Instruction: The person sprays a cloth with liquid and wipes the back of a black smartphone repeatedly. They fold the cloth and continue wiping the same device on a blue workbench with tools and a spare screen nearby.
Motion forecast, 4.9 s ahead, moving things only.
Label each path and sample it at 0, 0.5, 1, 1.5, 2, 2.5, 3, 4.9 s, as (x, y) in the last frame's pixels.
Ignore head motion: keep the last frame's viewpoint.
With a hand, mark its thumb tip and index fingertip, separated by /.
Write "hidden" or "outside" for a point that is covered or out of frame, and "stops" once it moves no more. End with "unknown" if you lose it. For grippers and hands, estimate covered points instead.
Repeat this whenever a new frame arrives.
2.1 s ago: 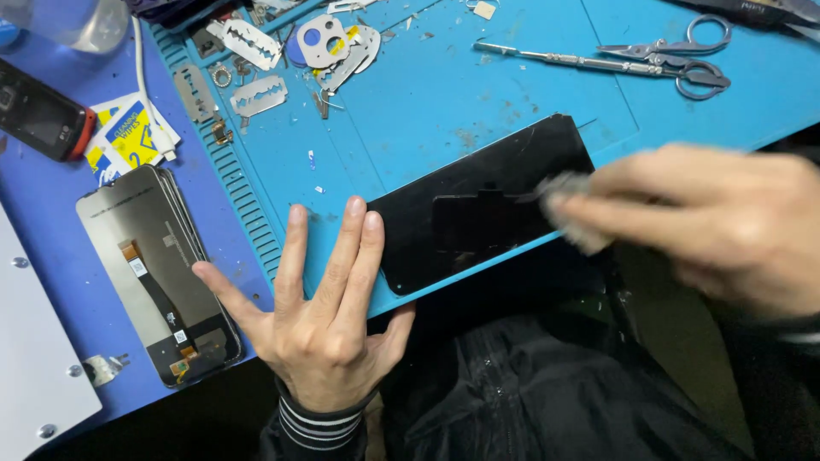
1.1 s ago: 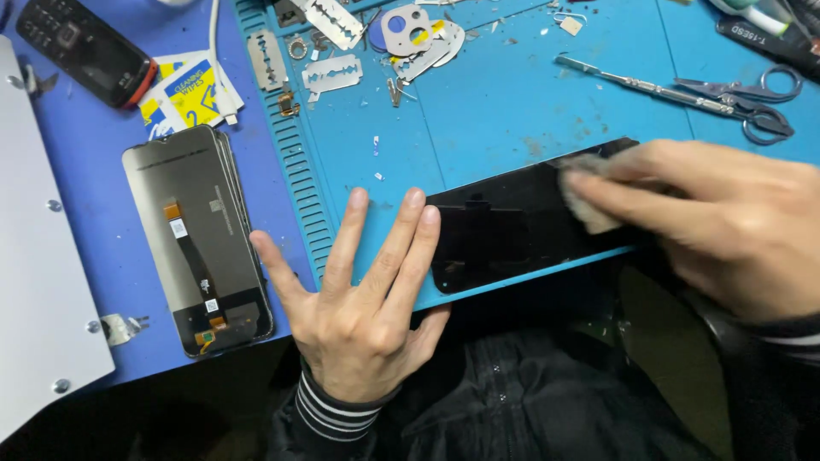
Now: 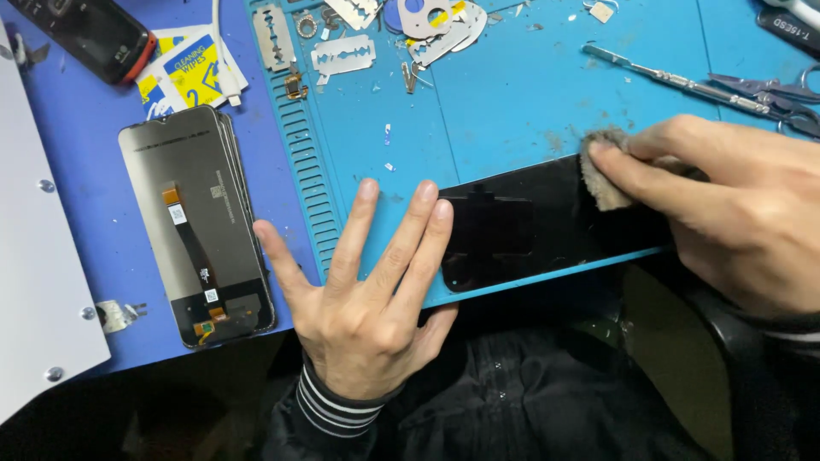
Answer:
grey cleaning cloth: (606, 170) (612, 170) (573, 182) (530, 191) (486, 200) (464, 207) (495, 194) hidden
left hand: (455, 288)/(448, 207) (448, 279)/(445, 203) (455, 280)/(442, 201) (457, 282)/(440, 202) (463, 287)/(435, 201) (449, 287)/(421, 224) (430, 280)/(415, 246) (442, 284)/(418, 229)
right hand: (674, 191)/(609, 150) (687, 193)/(618, 145) (662, 200)/(576, 159) (614, 190)/(533, 172) (567, 187)/(492, 175) (542, 197)/(464, 184) (534, 182)/(461, 182) unknown

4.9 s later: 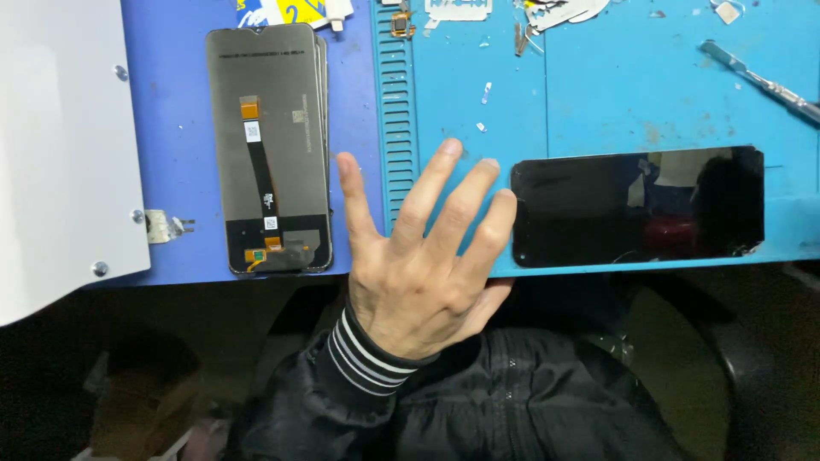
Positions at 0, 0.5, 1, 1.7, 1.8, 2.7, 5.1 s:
black smartphone: (638, 207) (638, 207) (638, 207) (638, 207) (638, 207) (638, 207) (591, 211)
grey cleaning cloth: hidden hidden (766, 390) (600, 380) (604, 378) (565, 407) (782, 219)
left hand: (501, 265)/(503, 201) (574, 334)/(525, 173) (668, 411)/(669, 335) (643, 437)/(595, 410) (638, 456)/(595, 411) (582, 392)/(581, 393) (623, 273)/(628, 250)

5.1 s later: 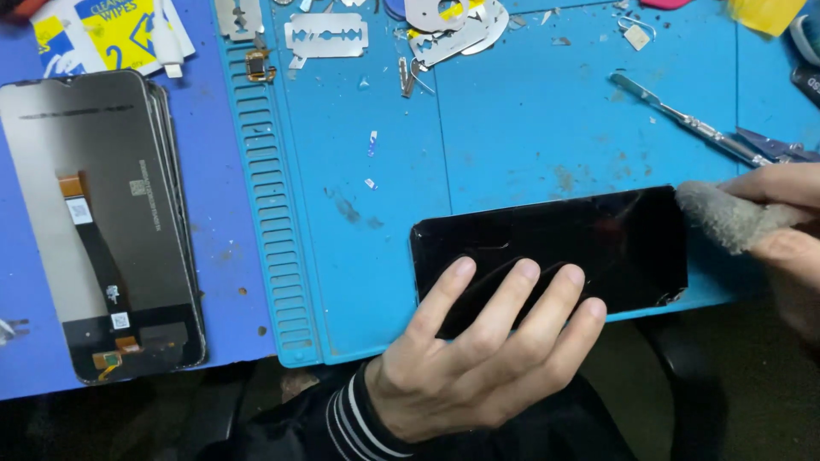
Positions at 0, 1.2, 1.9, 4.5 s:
black smartphone: (551, 256) (549, 237) (551, 236) (513, 258)
grey cleaning cloth: (730, 218) (640, 198) (615, 192) hidden
left hand: (590, 321)/(597, 303) (579, 294)/(582, 277) (576, 307)/(577, 277) (544, 306)/(574, 313)
right hand: (733, 223)/(708, 195) (668, 229)/(631, 167) (637, 213)/(601, 178) unknown

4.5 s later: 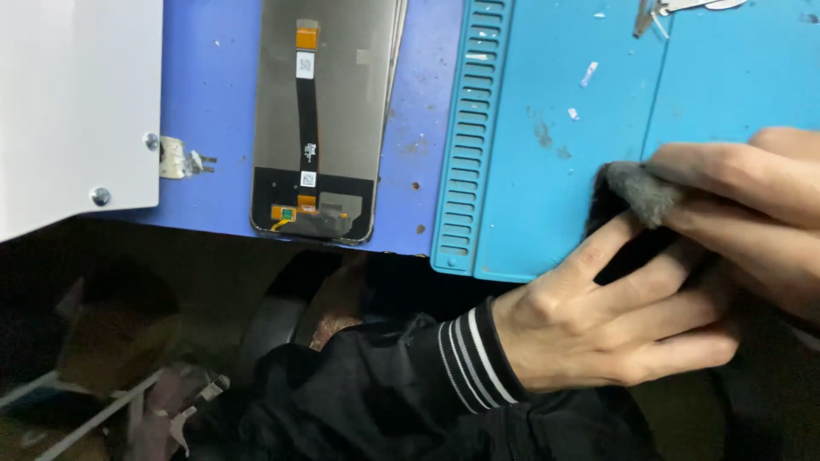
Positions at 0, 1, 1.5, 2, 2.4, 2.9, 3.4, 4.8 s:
black smartphone: (647, 250) (666, 238) (762, 304) (762, 321) (751, 311) (731, 303) (724, 301) (730, 308)
grey cleaning cloth: hidden hidden hidden outside (787, 262) (751, 248) (714, 226) (730, 226)
left hand: (701, 295)/(725, 314) outside outside (749, 385)/(773, 361) (733, 375)/(759, 355) (721, 369)/(749, 347) (711, 372)/(742, 347) (722, 373)/(746, 354)

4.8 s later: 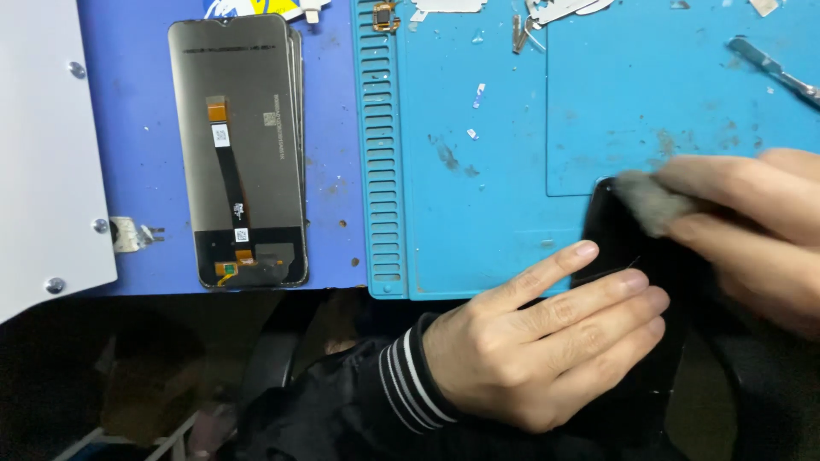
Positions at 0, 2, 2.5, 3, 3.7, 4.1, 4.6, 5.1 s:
black smartphone: (634, 288) (652, 224) (632, 227) (620, 228) (624, 235) (625, 231) (617, 232) (623, 235)
grey cleaning cloth: (653, 202) hidden (778, 221) (771, 214) (663, 207) (683, 204) (666, 195) (658, 198)
left hand: (626, 353)/(658, 330) (748, 289)/(754, 252) (730, 288)/(739, 256) (714, 295)/(730, 252) (628, 315)/(666, 282) (619, 309)/(662, 279) (611, 311)/(659, 277) (618, 312)/(664, 279)

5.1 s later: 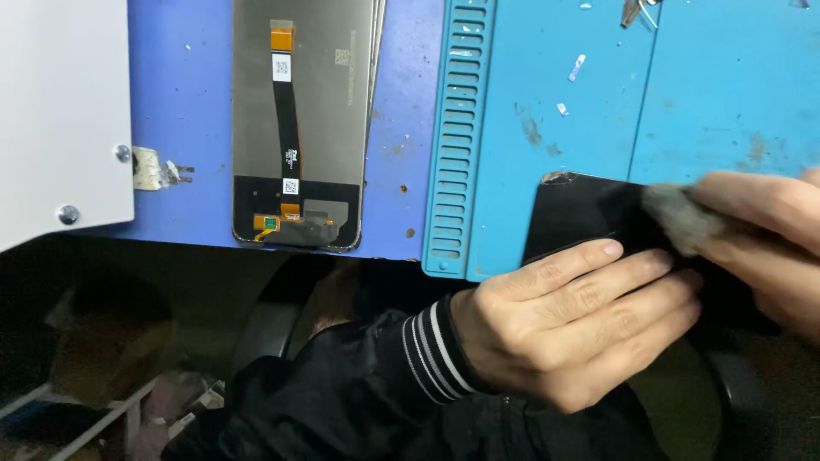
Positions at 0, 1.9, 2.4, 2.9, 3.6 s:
black smartphone: (664, 254) outside outside outside outside
left hand: (655, 334)/(697, 303) outside outside outside outside

